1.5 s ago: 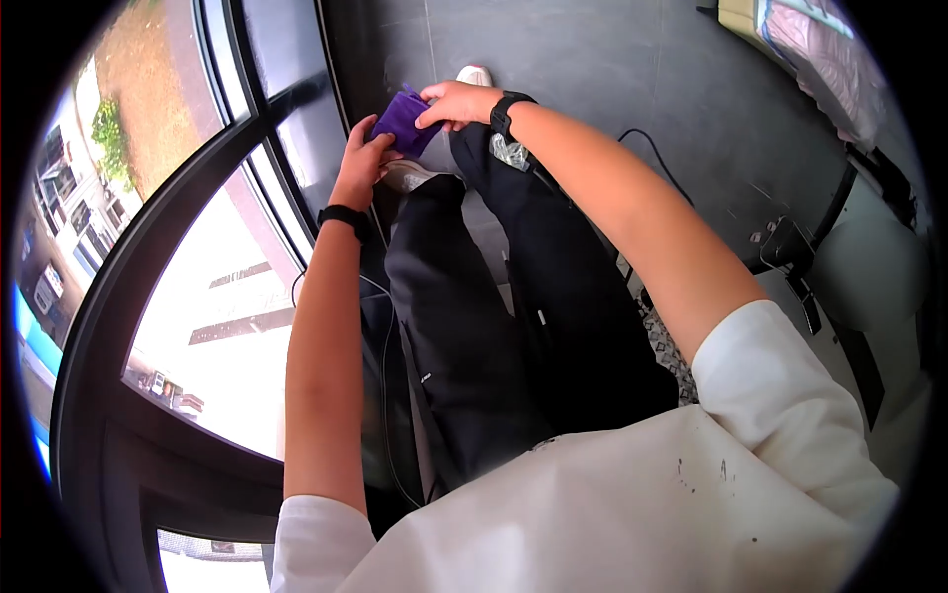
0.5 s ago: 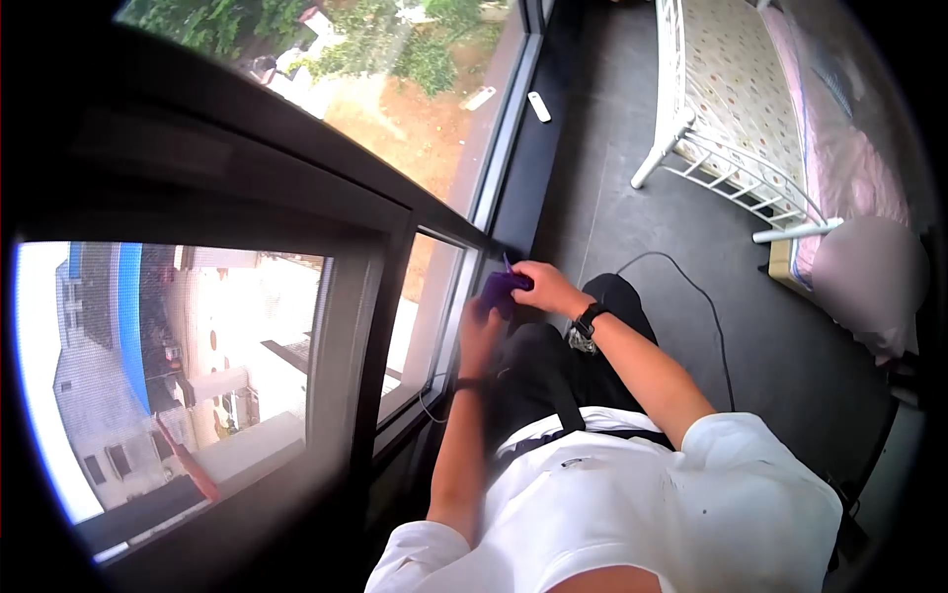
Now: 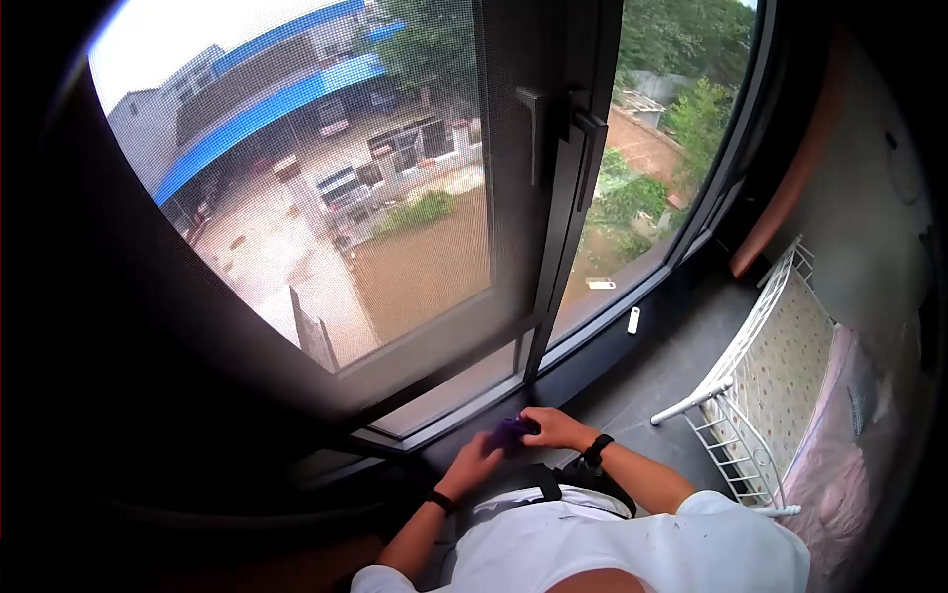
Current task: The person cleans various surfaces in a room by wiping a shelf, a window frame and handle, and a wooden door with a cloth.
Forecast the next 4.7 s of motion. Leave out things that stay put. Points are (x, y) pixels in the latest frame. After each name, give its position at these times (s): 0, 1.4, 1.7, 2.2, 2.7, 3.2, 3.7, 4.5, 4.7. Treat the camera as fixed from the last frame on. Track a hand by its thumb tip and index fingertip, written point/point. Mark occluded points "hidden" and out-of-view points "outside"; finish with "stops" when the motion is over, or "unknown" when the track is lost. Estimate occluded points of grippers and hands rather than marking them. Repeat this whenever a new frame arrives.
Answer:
purple cleaning cloth: (511, 433) (519, 353) (566, 324) (569, 310) (568, 283) (583, 262) (597, 266) (556, 312) (560, 321)
left hand: (499, 452)/(491, 437) (526, 451)/(525, 442) (540, 437)/(531, 433) (574, 409)/(571, 408) (553, 356)/(538, 346) (594, 291)/(560, 260) (599, 286)/(576, 268) (549, 309)/(542, 306) (535, 310)/(543, 303)
right hand: (523, 440)/(521, 421) (532, 356)/(532, 339) (578, 326)/(579, 313) (581, 309)/(580, 297) (588, 281)/(582, 266) (599, 262)/(589, 253) (615, 261)/(595, 233) (576, 287)/(560, 275) (577, 308)/(548, 295)

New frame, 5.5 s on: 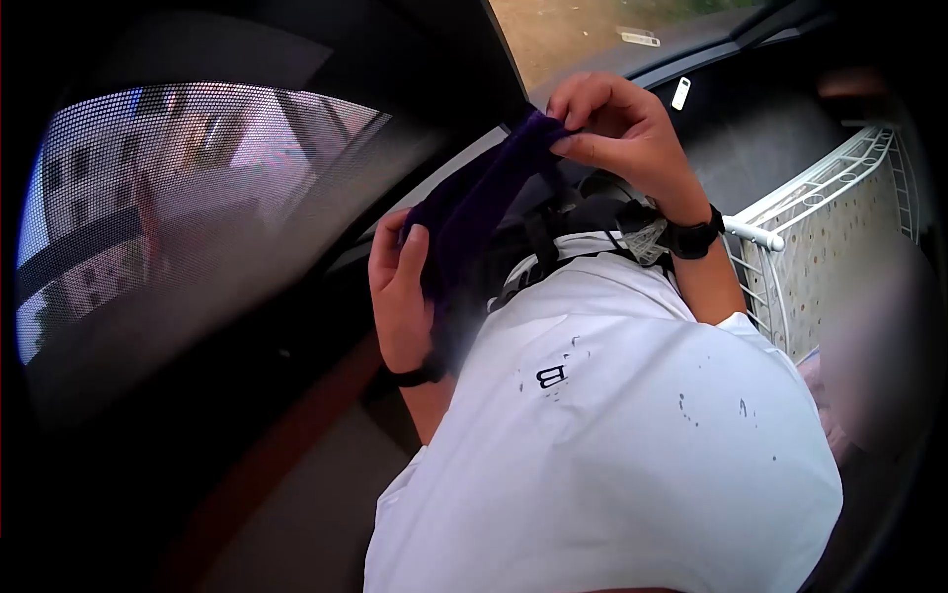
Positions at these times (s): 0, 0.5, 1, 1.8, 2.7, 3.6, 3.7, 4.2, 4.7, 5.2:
purple cleaning cloth: (477, 200) (528, 163) (505, 178) (377, 149) (384, 86) (391, 128) (376, 119) (383, 102) (332, 65) (272, 111)
left hand: (415, 230)/(415, 211) (545, 220)/(509, 146) (463, 211)/(464, 186) (163, 328)/(136, 326) (75, 292)/(73, 316) (100, 242)/(76, 269) (91, 264)/(70, 285) (106, 339)/(109, 330) (94, 292)/(78, 318) (50, 304)/(48, 321)
right hand: (561, 153)/(575, 131) (541, 180)/(549, 145) (551, 172)/(550, 156) unknown

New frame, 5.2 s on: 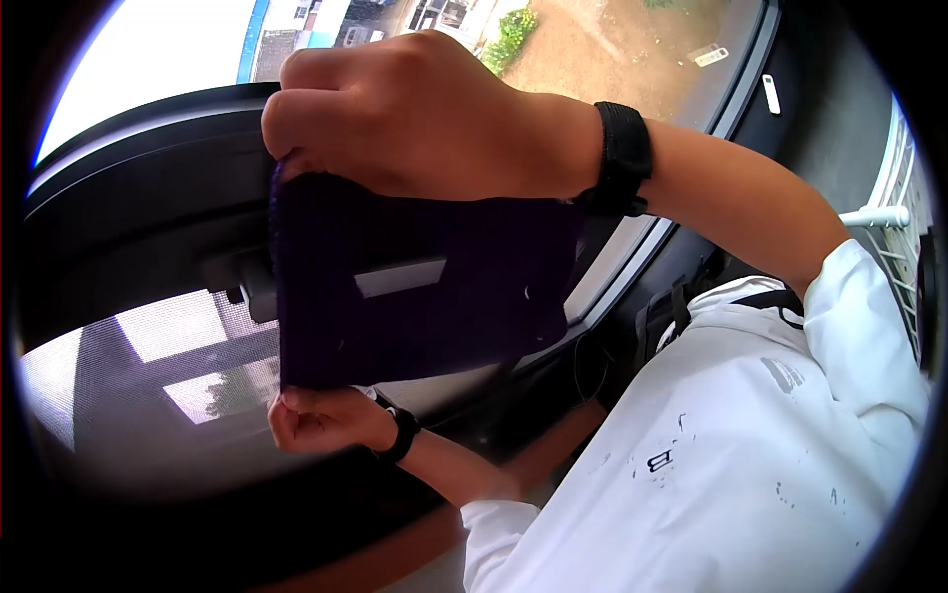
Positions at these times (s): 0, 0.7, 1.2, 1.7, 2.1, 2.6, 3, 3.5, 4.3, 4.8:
purple cleaning cloth: (422, 289) (342, 287) (319, 255) (410, 245) (438, 255) (403, 269) (415, 315) (510, 321) (507, 346) (480, 366)
left hand: (290, 378)/(284, 387) (351, 375)/(313, 385) (408, 309)/(346, 291) (419, 302)/(418, 285) (454, 290)/(448, 293) (387, 319)/(371, 306) (332, 313)/(321, 311) (385, 323)/(370, 321) (523, 356)/(504, 342) (506, 423)/(496, 374)
right hand: (296, 181)/(309, 147) (438, 276)/(420, 260) (409, 299)/(329, 272) (480, 280)/(470, 266) (427, 244)/(391, 194) (438, 254)/(445, 242) (482, 246)/(484, 237) (564, 254)/(550, 247) (435, 315)/(424, 308) (402, 299)/(384, 291)

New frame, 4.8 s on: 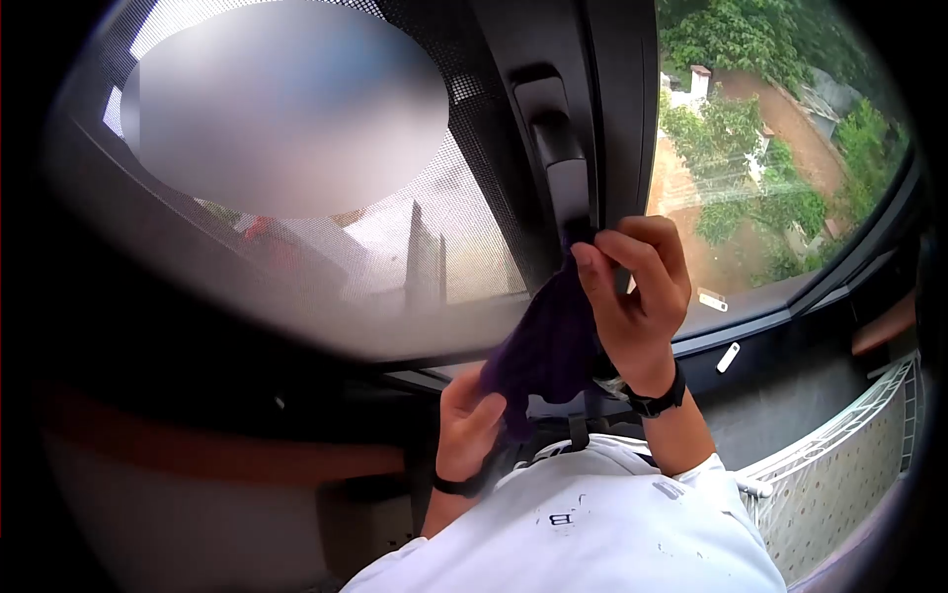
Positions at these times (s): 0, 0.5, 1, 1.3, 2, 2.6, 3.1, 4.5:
purple cleaning cloth: (551, 344) (567, 326) (549, 301) (562, 291) (560, 355) (453, 508) (368, 564) hidden
left hand: (494, 405)/(502, 362) (539, 398)/(541, 373) (526, 372)/(536, 356) (544, 347)/(558, 339) (533, 384)/(549, 374) (411, 544)/(415, 530) (338, 589)/(344, 581) unknown
right hand: (575, 254)/(595, 241) (610, 185)/(624, 175) (544, 223)/(559, 206) (589, 218)/(602, 211) (597, 256)/(611, 254) (488, 426)/(495, 423) (352, 518)/(366, 521) unknown

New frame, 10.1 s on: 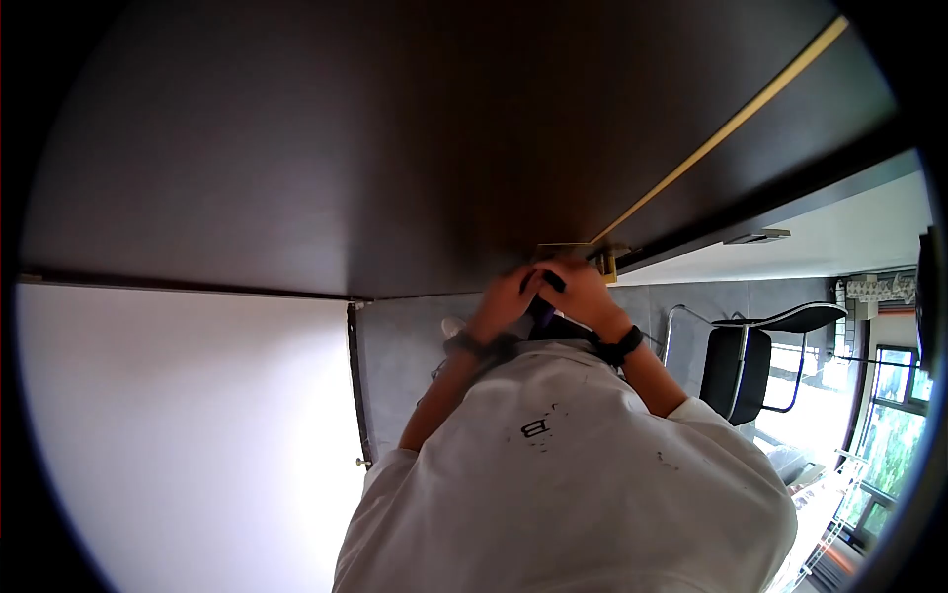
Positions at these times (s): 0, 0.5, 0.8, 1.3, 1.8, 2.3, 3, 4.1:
purple cleaning cloth: (545, 302) (611, 282) (610, 285) (652, 273) (644, 270) (623, 265) (619, 266) (622, 284)
left hand: (540, 276)/(538, 272) (596, 280)/(589, 280) (575, 273)/(569, 275) (603, 256)/(594, 257) (604, 260)/(589, 268) (578, 267)/(571, 269) (572, 257)/(563, 268) (592, 263)/(581, 266)
right hand: (544, 283)/(542, 269) (628, 283)/(629, 275) (639, 279)/(641, 269) (687, 283)/(691, 276) (695, 266)/(704, 260) (672, 256)/(688, 256) (667, 261)/(676, 258) (663, 271)/(658, 269)

